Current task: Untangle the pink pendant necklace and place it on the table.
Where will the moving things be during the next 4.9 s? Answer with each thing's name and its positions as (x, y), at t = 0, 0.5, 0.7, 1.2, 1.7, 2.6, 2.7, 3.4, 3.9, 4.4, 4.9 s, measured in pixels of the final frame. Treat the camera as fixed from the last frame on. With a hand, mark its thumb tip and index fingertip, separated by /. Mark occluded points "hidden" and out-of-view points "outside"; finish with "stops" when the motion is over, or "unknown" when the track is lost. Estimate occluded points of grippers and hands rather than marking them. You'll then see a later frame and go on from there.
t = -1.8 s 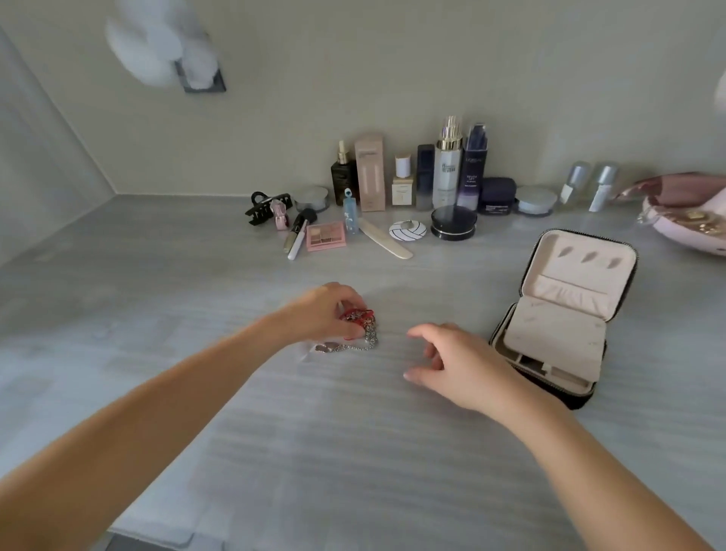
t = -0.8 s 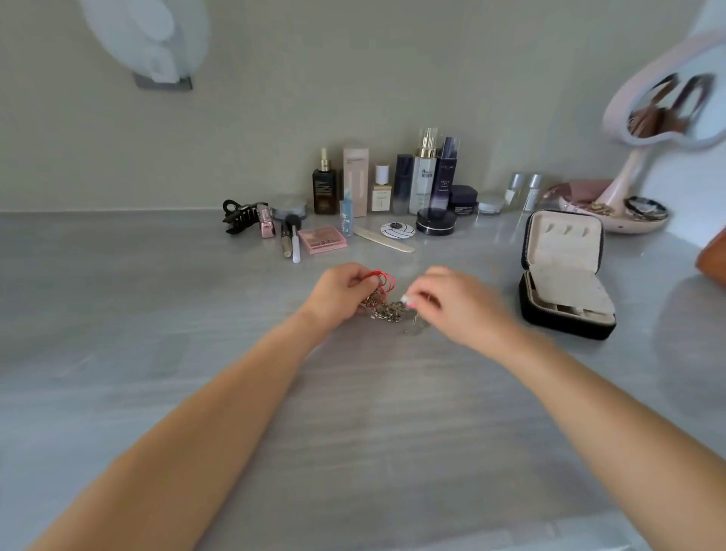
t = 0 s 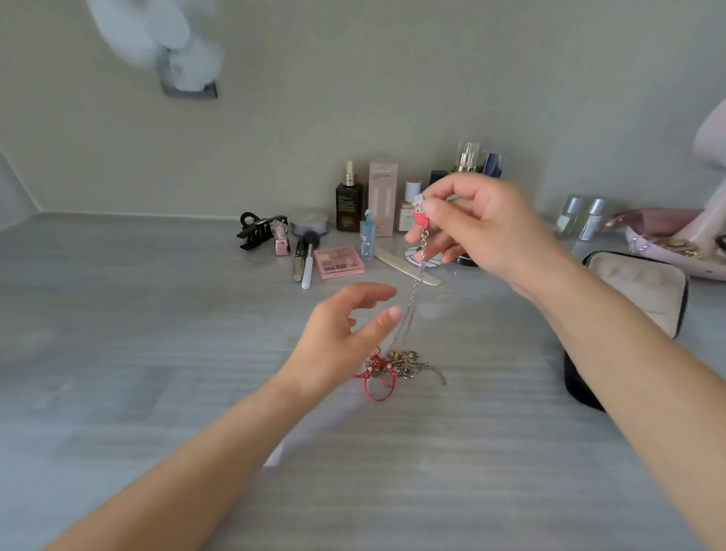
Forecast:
pink pendant necklace: (416, 282) (425, 248) (434, 235) (439, 193) (390, 286) (367, 323) (365, 322) (373, 333) stops
tangle of red cord and jewelry chains: (389, 369) (389, 369) (389, 369) (389, 369) (389, 369) (389, 369) (389, 369) (376, 366) (370, 366) (356, 362) (352, 371)
left hand: (402, 305)/(403, 289) (395, 277)/(410, 289) (391, 284)/(402, 296) (357, 223)/(361, 236) (319, 290)/(315, 301) (285, 305)/(277, 303) (292, 302)/(285, 296) (364, 358)/(367, 358) (353, 345)/(354, 333) (338, 327)/(343, 333) (351, 322)/(345, 338)
right hand: (421, 200)/(418, 210) (471, 133)/(468, 140) (512, 81)/(503, 89) (614, 87)/(598, 90) (519, 246)/(508, 247) (478, 309)/(481, 314) (478, 306)/(480, 315) (405, 355)/(410, 354) (421, 326)/(416, 333) (410, 378)/(418, 379) (417, 351)/(421, 356)

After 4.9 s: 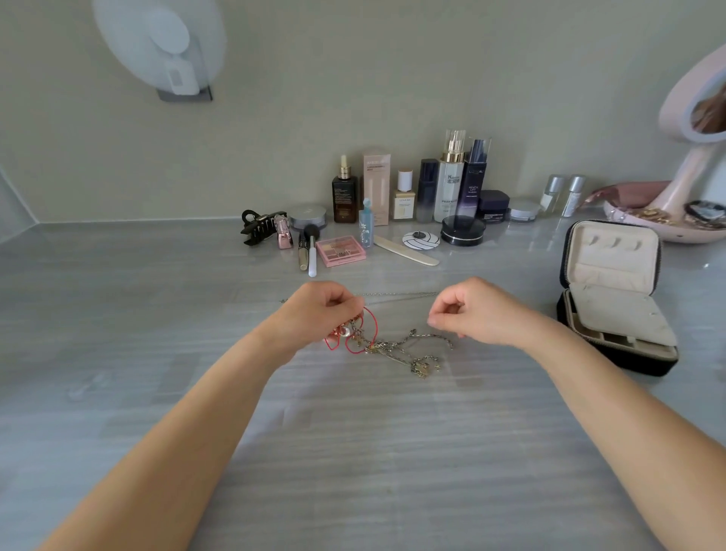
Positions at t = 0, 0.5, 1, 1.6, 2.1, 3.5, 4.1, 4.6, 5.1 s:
silver chain necklace: hidden (403, 341) (408, 291) (405, 295) (395, 322) (390, 203) (399, 192) (369, 212) (346, 274)
tangle of red cord and jewelry chains: (369, 341) (365, 350) (382, 354) (361, 346) stops
left hand: (363, 298)/(359, 313) (379, 310)/(372, 331) (400, 315)/(400, 314) (365, 256)/(370, 266) (390, 285)/(389, 285) (395, 273)/(395, 258) (380, 250)/(392, 266) (319, 243)/(318, 254) (291, 276)/(285, 285)
right hand: (425, 321)/(430, 325) (425, 332)/(431, 332) (427, 259)/(429, 265) (463, 269)/(467, 271) (375, 315)/(374, 265) (403, 134)/(399, 156) (457, 80)/(449, 92) (453, 171)/(451, 179) (422, 258)/(430, 273)

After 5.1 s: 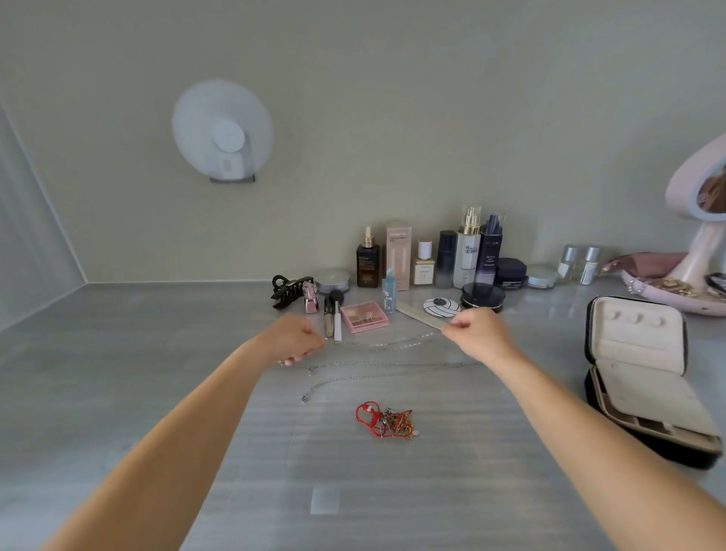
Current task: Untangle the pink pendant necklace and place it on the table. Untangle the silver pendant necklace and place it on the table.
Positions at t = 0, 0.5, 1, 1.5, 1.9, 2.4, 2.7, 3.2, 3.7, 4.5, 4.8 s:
silver chain necklace: (372, 344) (366, 348) (370, 399) stops
tangle of red cord and jewelry chains: (386, 421) (386, 421) (386, 421) (398, 421) (386, 426) (373, 412) (369, 407) (369, 407) (373, 408) (376, 411) (380, 411)
gold pendant necklace: hidden hidden hidden hidden hidden (414, 406) (424, 392) (430, 450) (416, 454) (416, 454) (429, 441)
left hand: (318, 343)/(313, 352) (315, 343)/(311, 345) (388, 399)/(387, 392) (398, 403)/(399, 405) (395, 398)/(394, 402) (380, 372)/(377, 390) (373, 363)/(371, 386) (376, 359)/(381, 379) (375, 356)/(381, 378) (385, 363)/(378, 383) (380, 361)/(379, 383)
right hand: (444, 329)/(453, 343) (438, 340)/(449, 352) (397, 392)/(401, 396) (403, 436)/(408, 420) (386, 437)/(397, 418) (418, 398)/(423, 398) (440, 373)/(451, 370) (420, 431)/(419, 430) (393, 395)/(392, 402) (424, 371)/(427, 374) (432, 366)/(435, 372)

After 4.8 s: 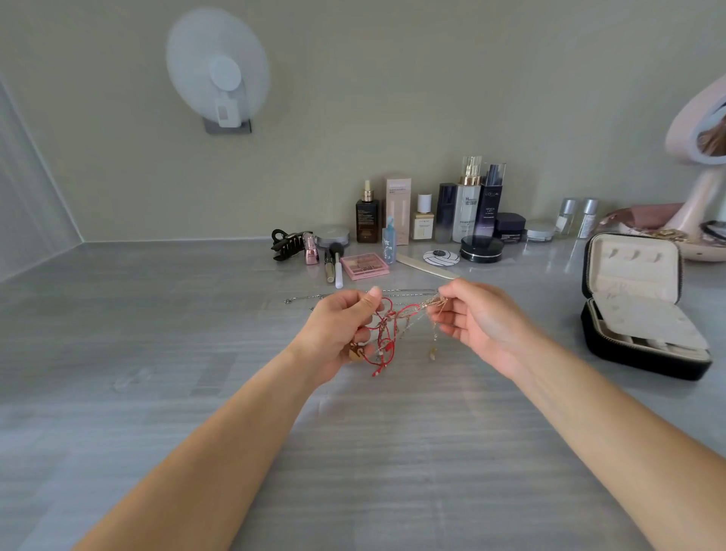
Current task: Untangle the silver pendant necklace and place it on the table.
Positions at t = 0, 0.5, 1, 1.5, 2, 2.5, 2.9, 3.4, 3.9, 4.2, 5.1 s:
tangle of red cord and jewelry chains: (383, 332) (381, 340) (390, 335) (408, 325) (402, 329) (404, 349) (396, 335) (399, 331) stops
gold pendant necklace: (432, 350) (439, 362) stops
left hand: (383, 287)/(382, 308) (374, 286)/(378, 306) (381, 292)/(387, 307) (375, 304)/(381, 299) (397, 295)/(402, 302) (416, 328)/(420, 322) (397, 316)/(402, 308) (401, 314)/(401, 297) (404, 312)/(396, 295) (405, 315)/(400, 298) (398, 309)/(398, 300)
right hand: (434, 292)/(437, 295) (427, 342)/(429, 346) (405, 313)/(400, 318) (420, 298)/(413, 308) (413, 305)/(408, 306) (417, 298)/(412, 295) (430, 294)/(427, 294) (418, 308)/(416, 310) (398, 325)/(406, 327) (401, 320)/(408, 321) (404, 318)/(405, 323)

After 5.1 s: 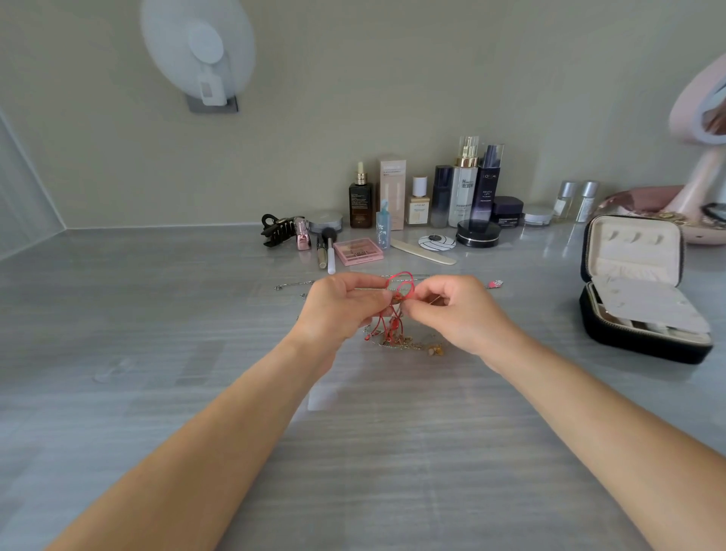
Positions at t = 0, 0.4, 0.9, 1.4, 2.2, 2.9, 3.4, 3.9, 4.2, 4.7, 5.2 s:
tangle of red cord and jewelry chains: (392, 312) (387, 311) (391, 312) (389, 311) (387, 317) (382, 312) (375, 304) (378, 310) (391, 315) (386, 313) (384, 319)
left hand: (392, 294)/(392, 284) (383, 292)/(381, 278) (387, 300)/(401, 290) (392, 290)/(398, 294) (386, 291)/(399, 294) (376, 290)/(387, 291) (354, 269)/(370, 279) (363, 284)/(376, 297) (387, 286)/(397, 273) (371, 279)/(381, 288) (413, 308)/(422, 296)
right hand: (398, 303)/(399, 308) (420, 281)/(421, 284) (431, 265)/(433, 266) (442, 258)/(447, 257) (390, 320)/(392, 317) (417, 287)/(417, 287) (430, 274)/(427, 284) (439, 261)/(438, 264) (434, 262)/(428, 269) (430, 264)/(432, 276) (420, 270)/(422, 282)

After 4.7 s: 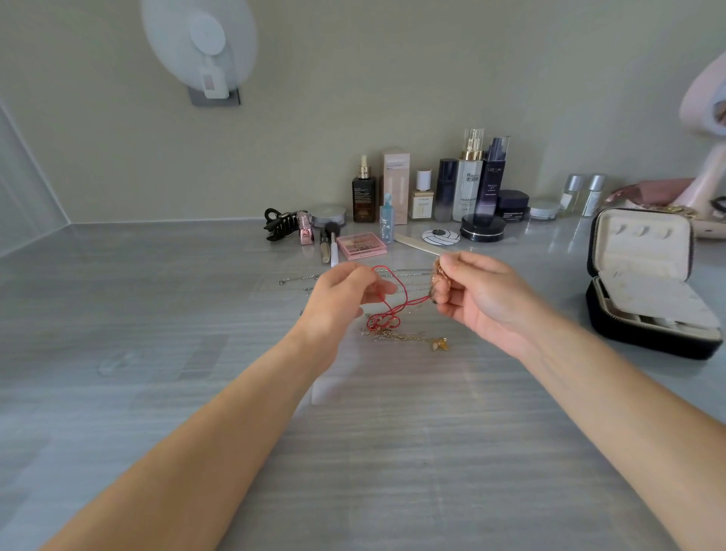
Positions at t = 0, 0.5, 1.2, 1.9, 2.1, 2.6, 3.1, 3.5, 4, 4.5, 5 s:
tangle of red cord and jewelry chains: (389, 307) (387, 313) (385, 321) (391, 331) (391, 328) (404, 335) (385, 322) (385, 323) (379, 321) (382, 340) (384, 340)
left hand: (374, 273)/(384, 282) (417, 302)/(426, 290) (388, 266)/(395, 276) (379, 277)/(403, 278) (391, 272)/(411, 277) (413, 285)/(434, 291) (388, 262)/(389, 278) (371, 245)/(366, 269) (371, 244)/(367, 266) (406, 274)/(410, 285) (413, 282)/(412, 286)
right hand: (434, 257)/(436, 269) (424, 263)/(426, 276) (416, 282)/(415, 294) (406, 287)/(407, 290) (412, 274)/(412, 275) (423, 281)/(401, 281) (445, 248)/(440, 240) (444, 250)/(434, 246) (451, 248)/(439, 248) (420, 341)/(414, 333) (395, 305)/(400, 311)

